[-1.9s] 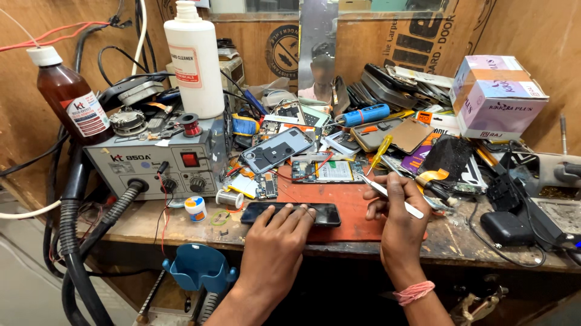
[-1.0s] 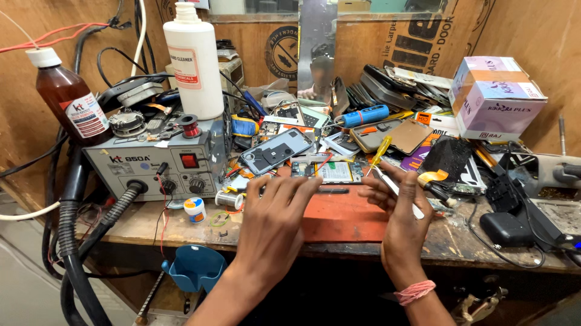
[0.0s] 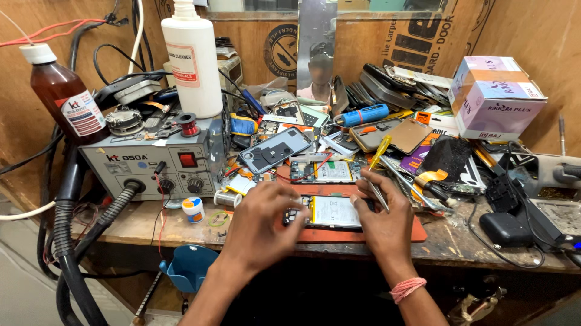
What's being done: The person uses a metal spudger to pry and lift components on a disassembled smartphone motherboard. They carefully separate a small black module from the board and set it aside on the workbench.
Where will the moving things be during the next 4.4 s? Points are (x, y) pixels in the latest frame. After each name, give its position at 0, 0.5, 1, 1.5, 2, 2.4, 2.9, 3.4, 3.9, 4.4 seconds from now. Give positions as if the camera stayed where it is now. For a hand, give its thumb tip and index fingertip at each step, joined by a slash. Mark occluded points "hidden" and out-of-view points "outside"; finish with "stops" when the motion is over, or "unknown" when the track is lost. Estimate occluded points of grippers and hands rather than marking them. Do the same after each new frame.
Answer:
opened black smartphone with exposed battery: (329, 212) (328, 210) (328, 210) (329, 209) (328, 210) (327, 209) (328, 211) (324, 210) (327, 202) (332, 200)
metal tweezers (prying tool): (377, 194) (374, 194) (376, 194) (401, 189) (368, 185) (374, 185) (371, 186) (371, 186) hidden hidden
left hand: (303, 215)/(298, 208) (312, 228)/(295, 216) (311, 228)/(301, 220) (308, 226)/(294, 220) (305, 225)/(299, 217) (301, 225)/(296, 221) (284, 212)/(281, 198) (262, 214)/(276, 195) (283, 208)/(281, 183) (306, 205)/(302, 173)
right hand: (353, 198)/(363, 172) (348, 198)/(361, 172) (358, 190)/(361, 172) (392, 175)/(371, 174) (350, 185)/(358, 173) (377, 189)/(383, 191) (377, 194)/(372, 180) (333, 227)/(340, 187) (341, 225)/(344, 169) (348, 224)/(348, 166)

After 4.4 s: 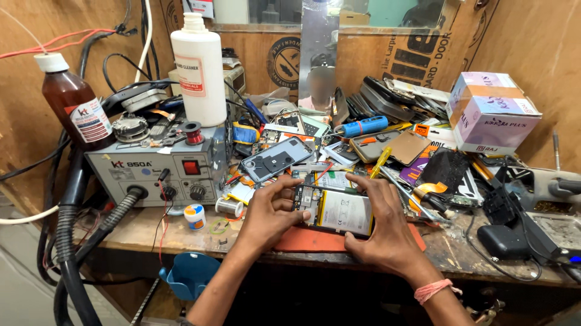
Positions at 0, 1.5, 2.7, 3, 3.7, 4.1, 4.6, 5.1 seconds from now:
small black phone motherboard: (266, 191) (266, 191) (269, 194) (270, 194) (300, 182) (336, 200) (332, 195) (333, 193)
left hand: (309, 214)/(305, 182) (290, 201)/(295, 189) (270, 195)/(270, 181) (266, 207)/(274, 178) (290, 182)/(298, 168) (338, 209)/(344, 195) outside/(308, 313) outside
right hand: (349, 234)/(351, 177) (333, 235)/(349, 187) (333, 225)/(351, 178) (334, 225)/(350, 180) (330, 228)/(346, 180) (347, 217)/(341, 198) (351, 211)/(341, 193) (350, 208)/(342, 188)

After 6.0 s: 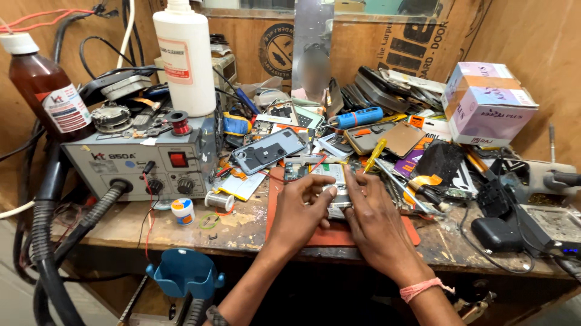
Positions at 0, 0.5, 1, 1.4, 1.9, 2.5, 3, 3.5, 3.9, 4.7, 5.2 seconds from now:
small black phone motherboard: (334, 191) (338, 195) (338, 190) (340, 190) (343, 193) (345, 194) (346, 191) (344, 194) (345, 196) stops
left hand: (333, 189)/(332, 179) (323, 185)/(330, 173) (320, 184)/(329, 175) (322, 191)/(326, 174) (301, 173)/(297, 192) (318, 181)/(315, 180) (329, 192)/(329, 186) (327, 193)/(329, 192) (327, 191)/(324, 186) (328, 196)/(326, 192) (328, 198)/(329, 193)
right hand: (346, 211)/(346, 164) (338, 211)/(349, 169) (343, 208)/(350, 168) (342, 209)/(350, 168) (346, 209)/(350, 176) (348, 208)/(349, 177) (350, 208)/(351, 174) (349, 208)/(350, 170) (347, 213)/(347, 189) stops

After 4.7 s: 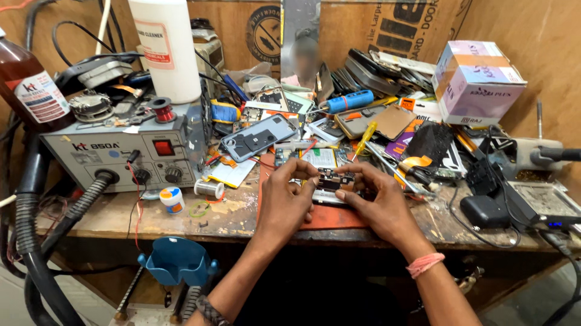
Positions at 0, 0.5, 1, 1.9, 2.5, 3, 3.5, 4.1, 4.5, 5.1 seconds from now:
small black phone motherboard: (334, 181) (334, 181) (332, 181) (334, 181) (334, 180) (334, 179) (347, 170) (346, 170) (341, 171) (335, 178)
left hand: (316, 179)/(314, 176) (316, 181)/(317, 176) (316, 181)/(312, 177) (316, 183)/(314, 178) (320, 184)/(311, 180) (304, 180)/(303, 172) (316, 190)/(319, 165) (307, 185)/(310, 171) (315, 184)/(317, 164) (326, 183)/(318, 173)
right hand: (337, 197)/(336, 173) (339, 196)/(339, 171) (339, 196)/(339, 173) (340, 195)/(340, 173) (339, 196)/(339, 172) (343, 191)/(344, 168) (360, 178)/(366, 166) (357, 180)/(364, 165) (353, 180)/(359, 167) (348, 182)/(350, 170)

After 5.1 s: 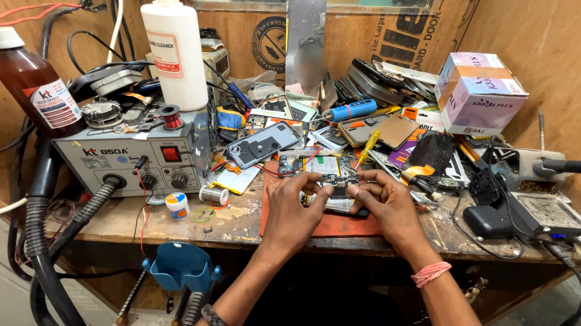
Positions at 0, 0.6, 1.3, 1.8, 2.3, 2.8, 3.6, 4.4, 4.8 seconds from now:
metal tweezers (prying tool): hidden hidden (361, 177) (360, 159) (352, 160) (354, 173) (341, 179) stops
small black phone motherboard: (339, 187) (323, 173) (315, 174) (317, 175) (315, 177) (314, 179) (318, 184) stops
left hand: (330, 191)/(322, 181) (316, 175)/(308, 177) (317, 182)/(300, 168) (322, 187)/(306, 167) (319, 184)/(307, 175) (319, 184)/(313, 175) (321, 186)/(320, 178) stops
right hand: (351, 190)/(353, 178) (367, 183)/(365, 175) (367, 183)/(371, 168) (369, 171)/(377, 167) (364, 167)/(367, 167) (350, 177)/(351, 160) (345, 188)/(342, 166) stops

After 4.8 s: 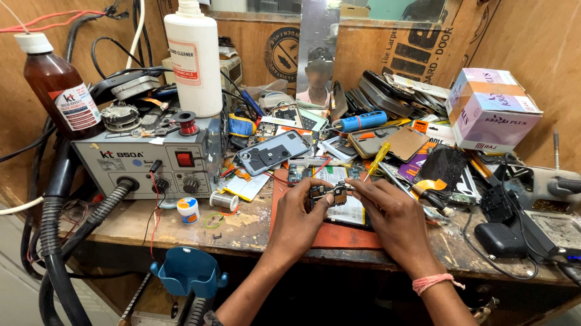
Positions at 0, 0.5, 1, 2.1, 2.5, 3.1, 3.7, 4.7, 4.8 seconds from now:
small black phone motherboard: (328, 194) (328, 194) (328, 193) (329, 195) (328, 194) (327, 193) (328, 195) (314, 192) (312, 193)
left hand: (331, 196)/(329, 188) (331, 196)/(329, 187) (331, 196)/(329, 188) (331, 196)/(329, 189) (330, 196)/(328, 189) (330, 195)/(328, 190) (330, 196)/(328, 189) (327, 189)/(318, 187) (324, 192)/(315, 190)

